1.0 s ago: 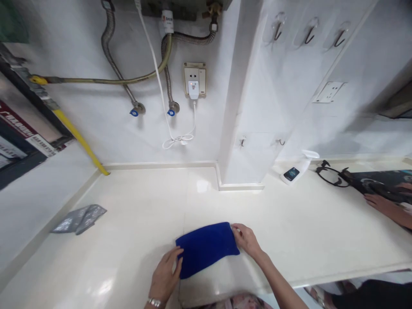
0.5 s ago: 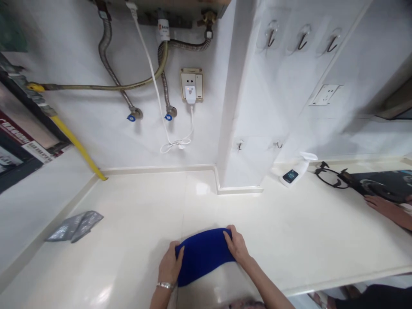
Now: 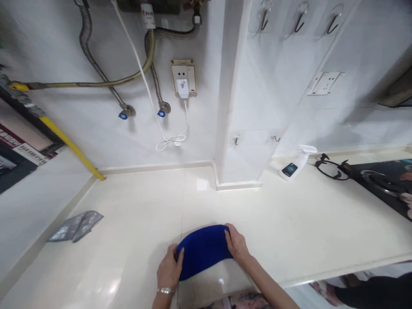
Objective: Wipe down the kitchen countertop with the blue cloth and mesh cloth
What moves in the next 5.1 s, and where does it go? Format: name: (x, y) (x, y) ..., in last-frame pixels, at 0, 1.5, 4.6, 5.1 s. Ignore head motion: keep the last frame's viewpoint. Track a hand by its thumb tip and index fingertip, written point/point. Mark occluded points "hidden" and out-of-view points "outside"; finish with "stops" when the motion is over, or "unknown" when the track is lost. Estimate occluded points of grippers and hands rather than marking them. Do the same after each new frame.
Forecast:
blue cloth: (203, 249) (219, 239) (254, 251) (278, 262)
left hand: (180, 249)/(178, 250) (162, 234)/(151, 227) unknown
right hand: (227, 232)/(223, 226) (223, 236)/(220, 220) (247, 262)/(253, 239) (273, 261)/(278, 244)

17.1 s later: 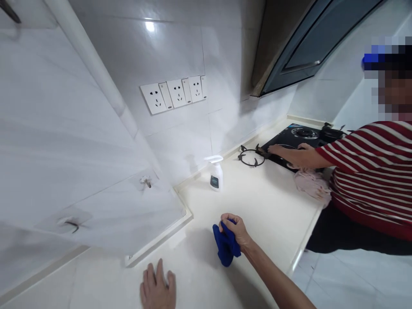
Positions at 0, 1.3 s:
blue cloth: (225, 243) (234, 269)
right hand: (222, 220)/(222, 223) (229, 236)/(231, 241)

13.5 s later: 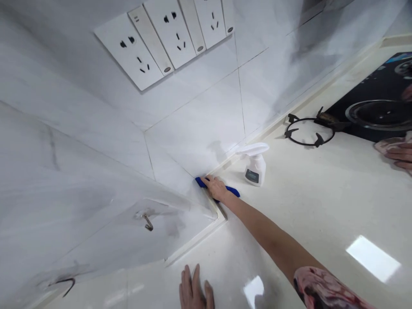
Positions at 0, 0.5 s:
blue cloth: (222, 188) (241, 230)
right hand: (210, 189)/(199, 180) (232, 220)/(222, 215)

